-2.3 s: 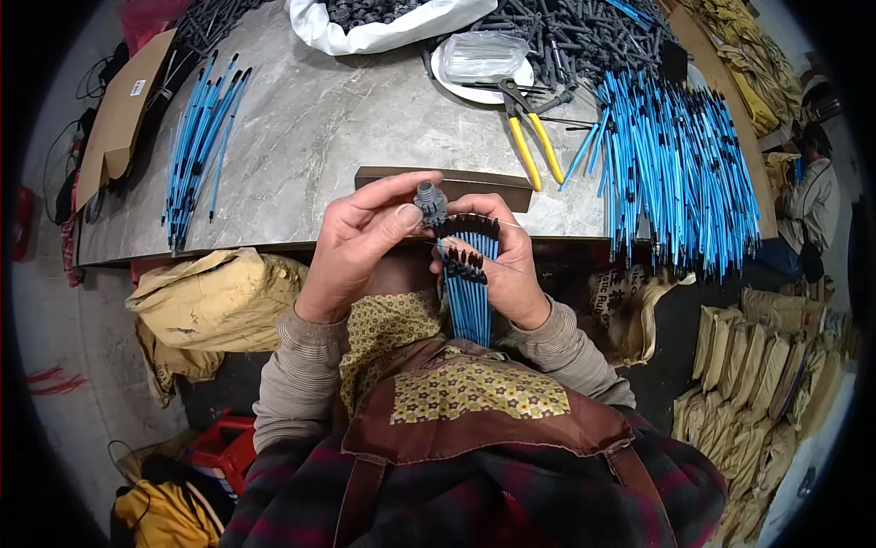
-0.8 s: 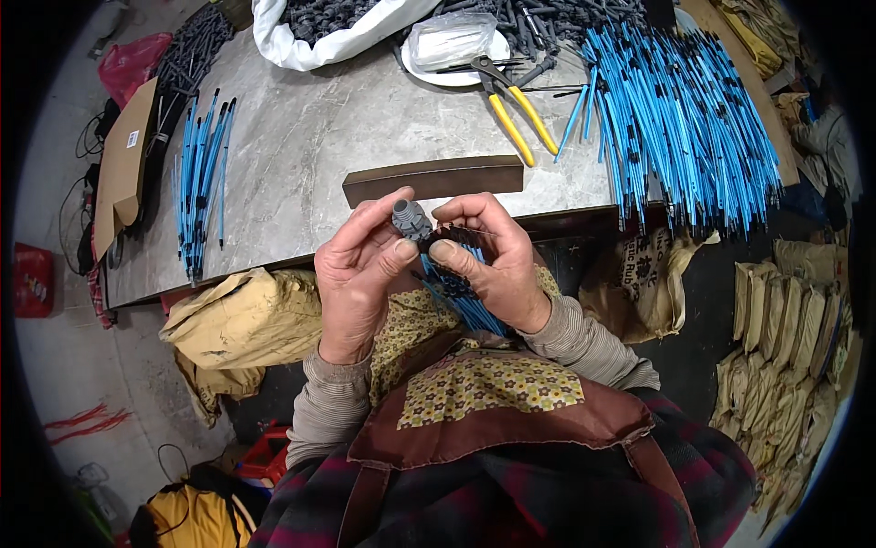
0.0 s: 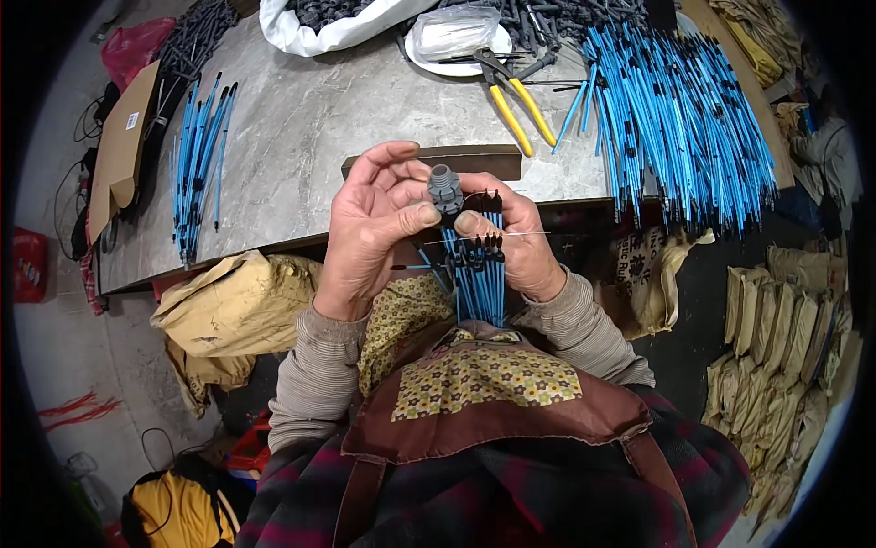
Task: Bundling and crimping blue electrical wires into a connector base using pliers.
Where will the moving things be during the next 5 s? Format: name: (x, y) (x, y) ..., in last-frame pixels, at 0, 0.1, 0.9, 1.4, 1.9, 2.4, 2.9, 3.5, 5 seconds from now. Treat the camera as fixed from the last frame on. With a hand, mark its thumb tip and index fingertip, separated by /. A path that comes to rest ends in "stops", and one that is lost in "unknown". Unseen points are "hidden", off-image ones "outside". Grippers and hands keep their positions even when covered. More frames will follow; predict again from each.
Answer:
gray plastic connector base: (445, 190) (449, 185) (447, 186) (446, 186) (429, 209) (387, 215) (378, 222) (415, 208) (402, 211)
bundle of blue black-tipped wires: (476, 267) (478, 265) (479, 271) (480, 287) (444, 272) (411, 279) (404, 278) (441, 275) (436, 275)
left hand: (433, 201)/(421, 157) (436, 202)/(422, 158) (435, 238)/(434, 211) (459, 243)/(435, 191) (414, 268)/(396, 198) (397, 232)/(391, 202) (386, 230)/(380, 203) (399, 218)/(397, 179) (416, 245)/(402, 207)
right hand: (453, 226)/(442, 177) (458, 223)/(447, 176) (455, 221)/(448, 181) (448, 225)/(449, 181) (427, 254)/(430, 206) (397, 266)/(400, 221) (389, 264)/(393, 220) (420, 248)/(422, 202) (427, 247)/(434, 220)

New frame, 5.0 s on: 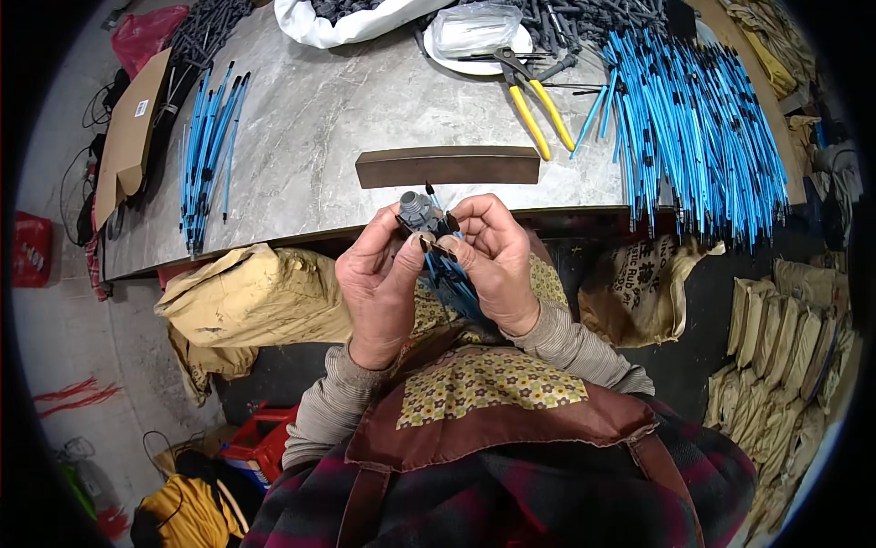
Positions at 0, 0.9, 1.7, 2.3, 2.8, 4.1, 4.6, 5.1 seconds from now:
gray plastic connector base: (419, 212) (417, 230) (417, 209) (418, 206) (402, 210) (392, 246) (384, 250) (389, 244)
bundle of blue black-tipped wires: (450, 278) (451, 292) (460, 289) (461, 285) (452, 285) (424, 304) (422, 305) (421, 294)
left hand: (432, 247)/(419, 208) (424, 266)/(422, 217) (449, 261)/(429, 209) (446, 247)/(430, 203) (429, 248)/(401, 206) (400, 275)/(402, 224) (404, 272)/(392, 227) (409, 265)/(395, 225)
right hand: (442, 250)/(450, 222) (444, 265)/(453, 254) (445, 240)/(453, 214) (445, 240)/(455, 213) (436, 243)/(441, 227) (416, 270)/(430, 251) (415, 275)/(418, 255) (421, 280)/(412, 255)

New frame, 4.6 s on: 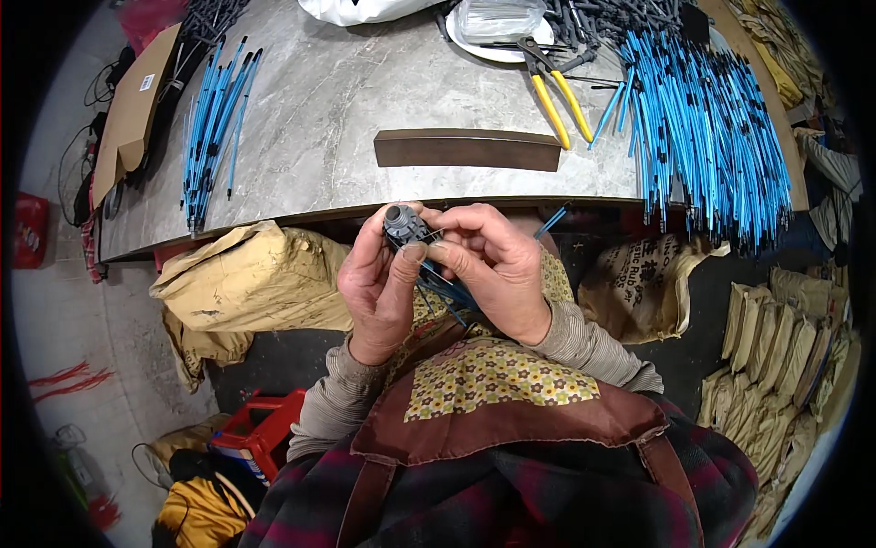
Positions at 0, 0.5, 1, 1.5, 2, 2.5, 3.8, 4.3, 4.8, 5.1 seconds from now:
gray plastic connector base: (404, 226) (409, 220) (404, 234) (427, 233) (428, 235) (444, 239) (444, 237) (441, 231) (439, 226) (437, 224)
bundle of blue black-tipped wires: (441, 285) (441, 274) (451, 273) (458, 285) (458, 287) (468, 296) (467, 295) (464, 290) (461, 286) (460, 283)
yellow-handled pliers: (550, 85) (550, 85) (550, 85) (544, 76) (556, 235) (547, 269) (546, 274) (541, 269) (533, 259) (538, 244)
left hand: (424, 250)/(413, 203) (428, 243)/(416, 201) (428, 252)/(419, 212) (444, 255)/(436, 216) (450, 259)/(441, 217) (459, 265)/(449, 223) (461, 262)/(449, 219) unknown
right hand: (434, 254)/(438, 233) (440, 259)/(434, 232) (485, 221)/(480, 194) (541, 86)/(563, 76) (566, 255)/(547, 237) (544, 296)/(523, 256) (539, 297)/(531, 262) (539, 291)/(530, 262) (534, 281)/(538, 256) (547, 248)/(550, 229)

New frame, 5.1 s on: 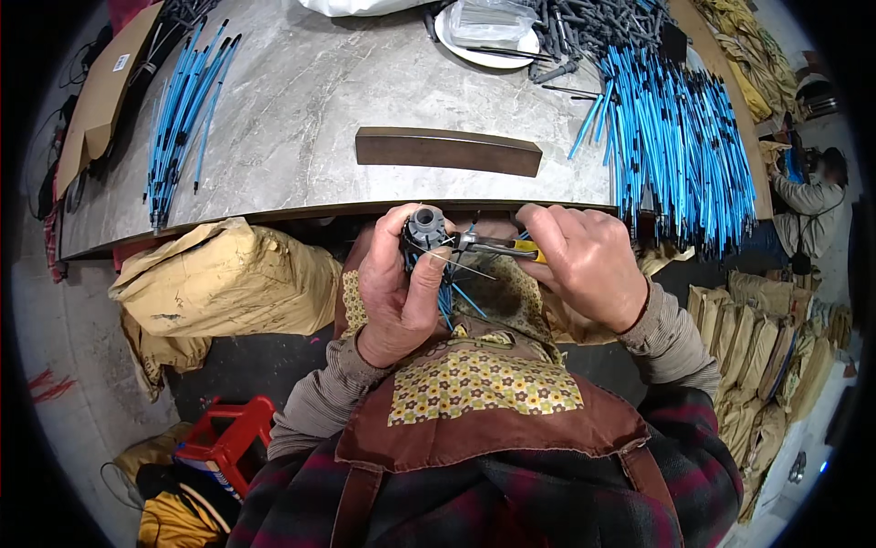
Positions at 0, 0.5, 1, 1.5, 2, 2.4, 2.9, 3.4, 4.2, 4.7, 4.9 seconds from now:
gray plastic connector base: (426, 226) (418, 224) (439, 236) (459, 249) (435, 236) (452, 252) (432, 243) (434, 252) (445, 248) stops
bundle of blue black-tipped wires: (448, 288) (436, 285) (449, 292) (461, 300) (451, 292) (463, 300) stops
yellow-handled pliers: (521, 249) (522, 235) (515, 274) (538, 288) (535, 245) (534, 290) (517, 285) (516, 305) (526, 298) (514, 296) (532, 285)
right hand: (529, 254)/(535, 235) (539, 230)/(528, 205) (524, 332)/(510, 302) (555, 341)/(538, 304) (553, 262)/(546, 209) (548, 313)/(546, 268) (525, 303)/(533, 260) (533, 340)/(518, 290) (539, 330)/(539, 314) (512, 319)/(523, 312) (531, 315)/(545, 310)

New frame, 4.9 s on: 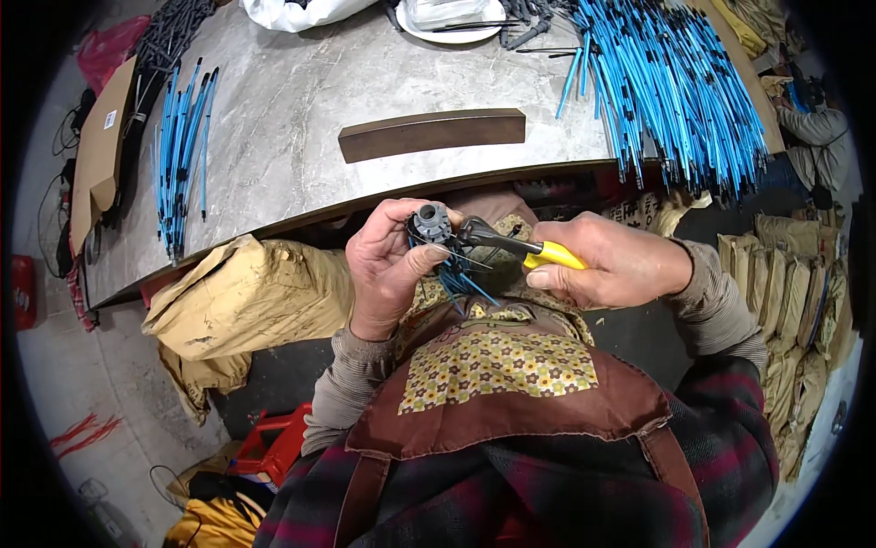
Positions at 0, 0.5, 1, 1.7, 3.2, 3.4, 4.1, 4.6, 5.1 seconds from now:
gray plastic connector base: (431, 223) (431, 225) (383, 208) (388, 214) (399, 204) (399, 201) (398, 197) (383, 190) (372, 208)
bundle of blue black-tipped wires: (457, 271) (460, 272) (434, 260) (436, 263) (435, 256) (434, 254) (436, 253) (429, 242) (414, 252)
yellow-handled pliers: (528, 249) (532, 251) (482, 246) (480, 256) (480, 255) (475, 255) (471, 253) (456, 241) (506, 42)
left hand: (444, 255)/(429, 209) (449, 258)/(432, 211) (405, 236)/(388, 198) (408, 242)/(389, 202) (409, 231)/(403, 188) (408, 226)/(402, 185) (411, 220)/(403, 187) (397, 209)/(390, 179) (365, 227)/(376, 185)
right hand: (533, 281)/(548, 274) (539, 286)/(557, 273) (479, 276)/(484, 262) (478, 280)/(479, 266) (472, 283)/(472, 274) (470, 280)/(471, 267) (476, 275)/(473, 250) (463, 258)/(464, 237) (490, 56)/(524, 51)

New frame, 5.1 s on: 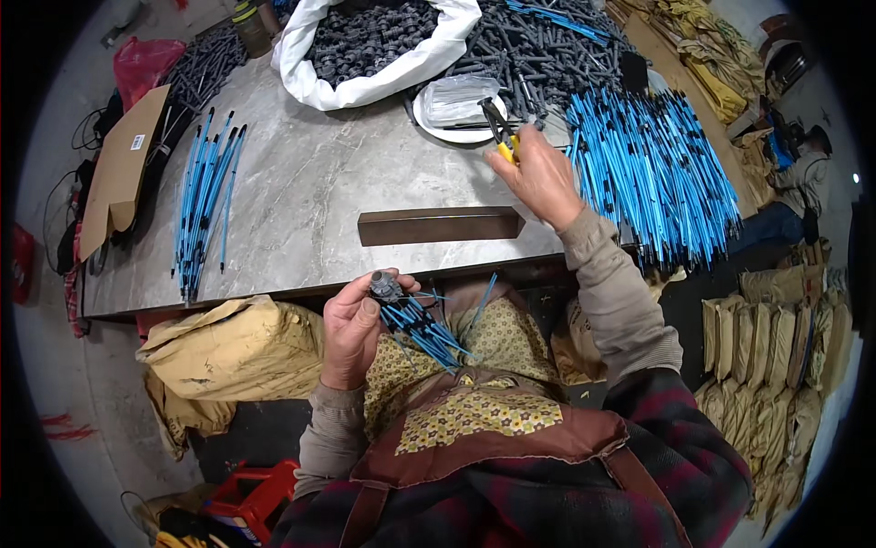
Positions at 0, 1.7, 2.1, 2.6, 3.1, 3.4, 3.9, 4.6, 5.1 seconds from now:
gray plastic connector base: (386, 286) (547, 278) (540, 271) (561, 269) (583, 257) (584, 266) (580, 278) (573, 287) (581, 297)
bundle of blue black-tipped wires: (419, 326) (524, 328) (525, 319) (546, 313) (556, 305) (550, 303) (537, 317) (523, 329) (529, 332)
left hand: (380, 302)/(389, 266) (532, 293)/(532, 271) (527, 276)/(524, 271) (544, 266)/(541, 259) (560, 247)/(561, 243) (560, 241)/(562, 236) (540, 273)/(547, 271) (549, 272)/(547, 270) (551, 247)/(553, 242)
right hand: (492, 154)/(521, 149) (531, 323)/(562, 263) (542, 309)/(556, 261) (558, 301)/(571, 253) (560, 292)/(591, 238) (557, 287)/(588, 236) (559, 290)/(571, 254) (528, 297)/(562, 260) (534, 297)/(570, 267)

